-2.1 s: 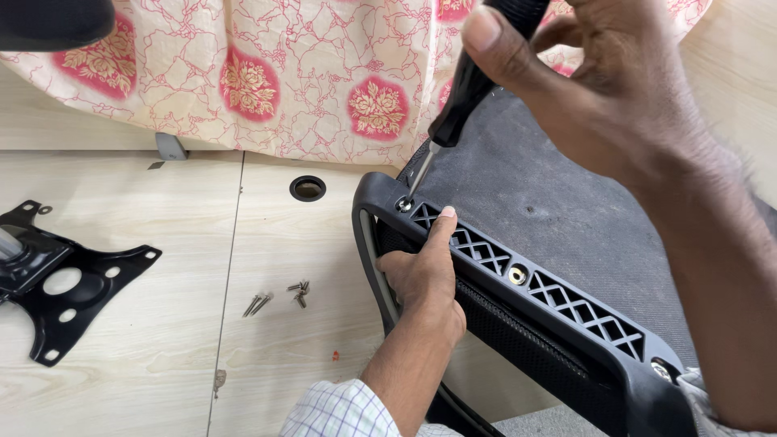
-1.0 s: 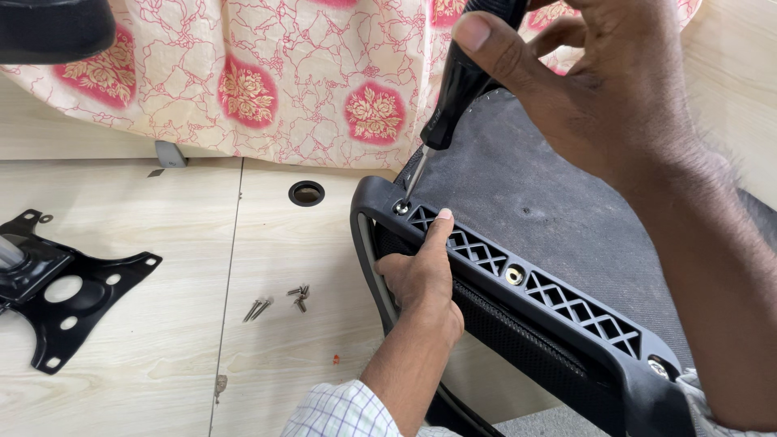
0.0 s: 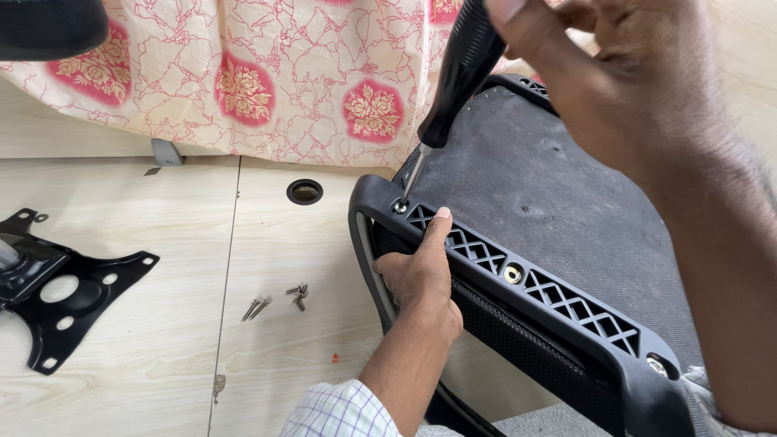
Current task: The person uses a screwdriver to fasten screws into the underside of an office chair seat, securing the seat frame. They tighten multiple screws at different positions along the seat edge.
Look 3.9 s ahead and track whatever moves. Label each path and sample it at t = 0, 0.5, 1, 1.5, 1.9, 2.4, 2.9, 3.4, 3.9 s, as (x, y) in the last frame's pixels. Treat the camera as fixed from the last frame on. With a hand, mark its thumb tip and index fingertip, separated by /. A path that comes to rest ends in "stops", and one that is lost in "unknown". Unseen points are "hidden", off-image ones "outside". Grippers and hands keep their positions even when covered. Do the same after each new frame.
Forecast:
left hand: (445, 215)/(397, 249) (443, 215)/(396, 247) (442, 214)/(392, 248) (442, 211)/(404, 242) (444, 213)/(400, 245) (443, 213)/(401, 246) (445, 215)/(396, 248) (443, 212)/(396, 247) (384, 210)/(406, 246)
right hand: (507, 19)/(500, 16) (486, 25)/(492, 23) (496, 37)/(496, 34) (506, 41)/(498, 41) (503, 50)/(509, 44) (495, 46)/(501, 38) (482, 60)/(496, 44) (486, 38)/(489, 17) (471, 49)/(472, 35)

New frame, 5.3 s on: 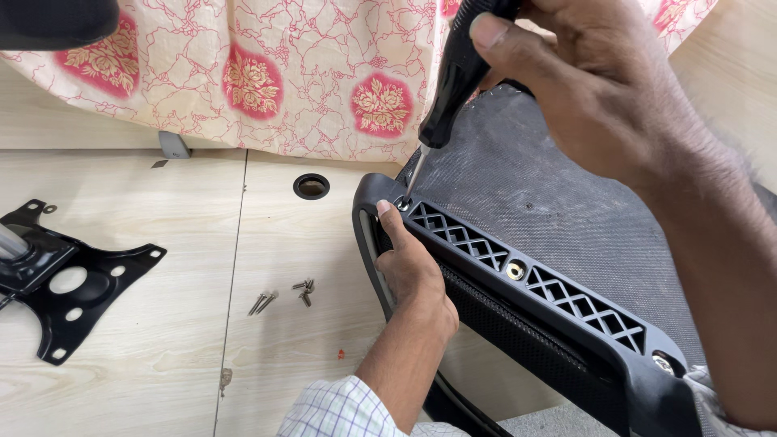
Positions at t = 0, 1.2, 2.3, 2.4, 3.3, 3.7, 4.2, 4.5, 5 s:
black-handled screwdriver: (450, 97) (703, 164) (654, 233) (609, 250) (538, 283) (535, 280) (560, 168) outside outside
black chair seat with armrests: (571, 234) (598, 252) (606, 299) stops
long silver screw: (257, 303) hidden hidden hidden (211, 301) (193, 291) (278, 127) (363, 84) (375, 116)
left hand: (387, 206)/(403, 250) (362, 126)/(388, 154) (271, 223)/(271, 226) (247, 277)/(241, 275) (208, 295)/(198, 302) (184, 290)/(179, 302) (272, 136)/(272, 118) (351, 90)/(341, 86) (367, 118)/(362, 112)
right hand: (474, 40)/(459, 18) outside/(747, 125) (767, 156)/(695, 159) (707, 144)/(637, 167) (554, 198)/(541, 209) (552, 197)/(539, 207) (595, 72)/(589, 34) outside outside

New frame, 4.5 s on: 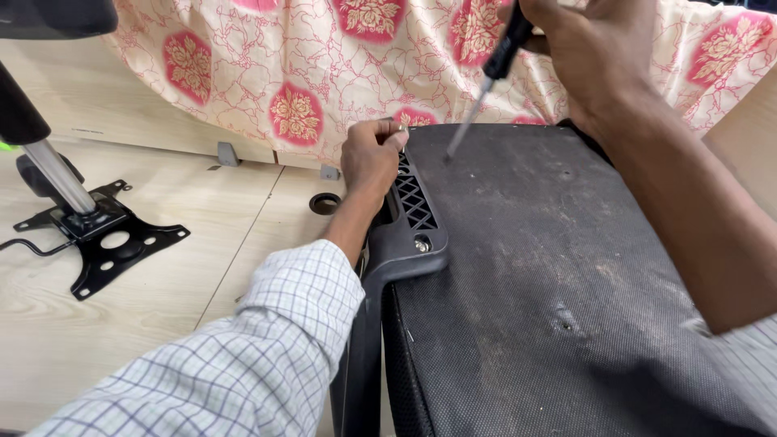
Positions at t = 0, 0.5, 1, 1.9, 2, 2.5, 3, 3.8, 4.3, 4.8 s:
black-handled screwdriver: (498, 63) (439, 58) (454, 76) (441, 82) (442, 82) (427, 86) (435, 78) (427, 82) stops
long silver screw: (402, 126) (412, 150) (415, 158) (414, 166) (414, 165) (412, 168) (415, 163) (416, 168) hidden hidden
left hand: (402, 135)/(396, 132) (413, 156)/(411, 152) (414, 162)/(411, 161) (416, 169)/(410, 160) (417, 170)/(412, 160) (423, 172)/(410, 163) (406, 164)/(407, 162) (431, 134)/(418, 134) (427, 124)/(431, 133) (434, 145)/(421, 143)
right hand: outside outside/(461, 10) (473, 9)/(477, 10) (453, 26)/(454, 31) (451, 25)/(456, 40) (406, 47)/(433, 9) (431, 55)/(445, 3) (413, 54)/(438, 26) (431, 45)/(444, 56) (431, 45)/(438, 35)

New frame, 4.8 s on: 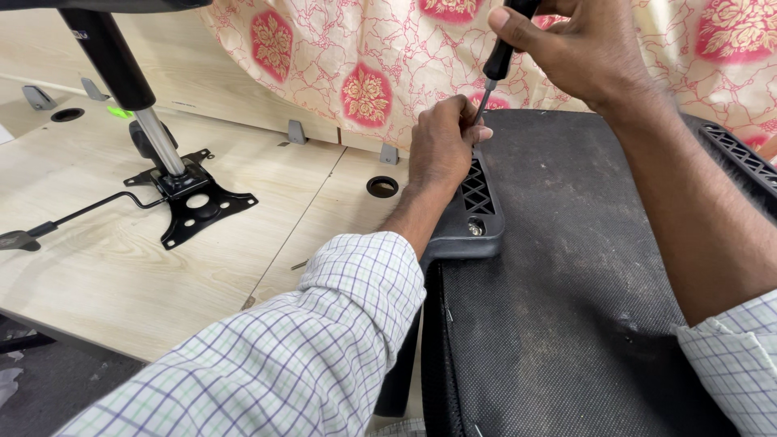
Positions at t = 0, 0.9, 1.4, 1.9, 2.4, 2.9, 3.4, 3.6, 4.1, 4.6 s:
black-handled screwdriver: (498, 63) (495, 46) (491, 55) (502, 68) (495, 68) stops
left hand: (492, 129)/(478, 127) (490, 147)/(466, 141) (467, 134)/(457, 130) (470, 141)/(462, 126) (474, 141)/(467, 125) (478, 141)/(467, 124) (474, 134)/(466, 127) (480, 134)/(467, 128) (483, 135)/(469, 126) (489, 125)/(474, 125)
right hand: (504, 20)/(512, 9) (482, 63)/outside (476, 77)/(481, 55) (481, 99)/(499, 53) (490, 95)/(487, 49) (476, 94)/(495, 60) (494, 65)/(486, 55) (484, 69)/(491, 43) (495, 61)/(487, 46) (479, 69)/(479, 42)

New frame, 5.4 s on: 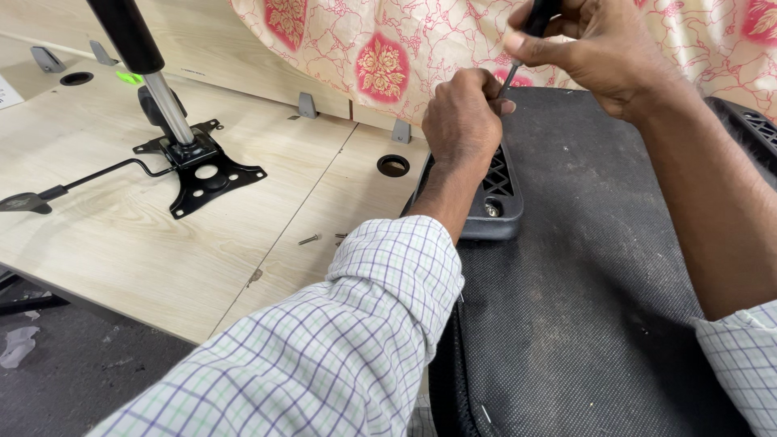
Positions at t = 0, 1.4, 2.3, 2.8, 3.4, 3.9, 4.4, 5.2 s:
left hand: (498, 92)/(499, 98) (504, 99)/(506, 96) (504, 93)/(507, 105) (516, 100)/(500, 91) (503, 97)/(503, 100) (515, 95)/(503, 93) (496, 95)/(505, 92) (492, 87)/(504, 89)
right hand: (512, 47)/(521, 25) (522, 42)/(536, 37) (532, 38)/(520, 32) (525, 54)/(543, 47) (533, 38)/(520, 36) (517, 47)/(543, 42) (538, 26)/(532, 25) (516, 28)/(514, 15)

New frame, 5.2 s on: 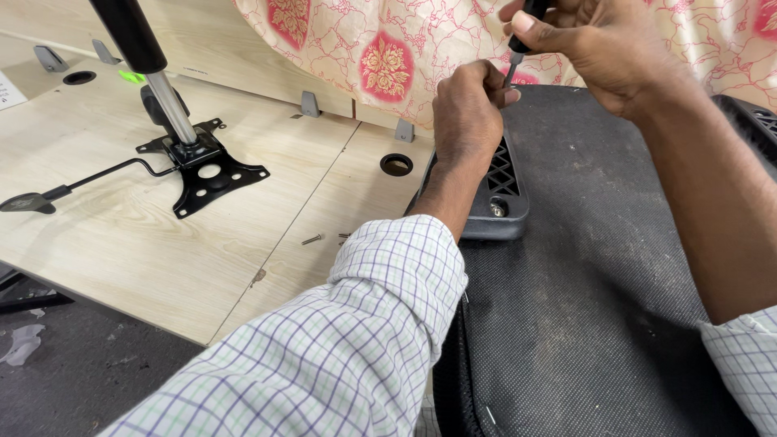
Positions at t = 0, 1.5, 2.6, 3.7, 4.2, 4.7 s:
black-handled screwdriver: (520, 42) (531, 31) (526, 39) (519, 52) stops
left hand: (493, 83)/(506, 86) (501, 96)/(507, 107) (509, 105)/(503, 106) (515, 105)/(501, 101) (509, 105)/(498, 101) (502, 100)/(503, 106)
right hand: (517, 23)/(515, 10) (516, 40)/(537, 19) (515, 46)/(542, 34) (522, 37)/(522, 36) (511, 50)/(538, 53) (545, 23)/(538, 29)

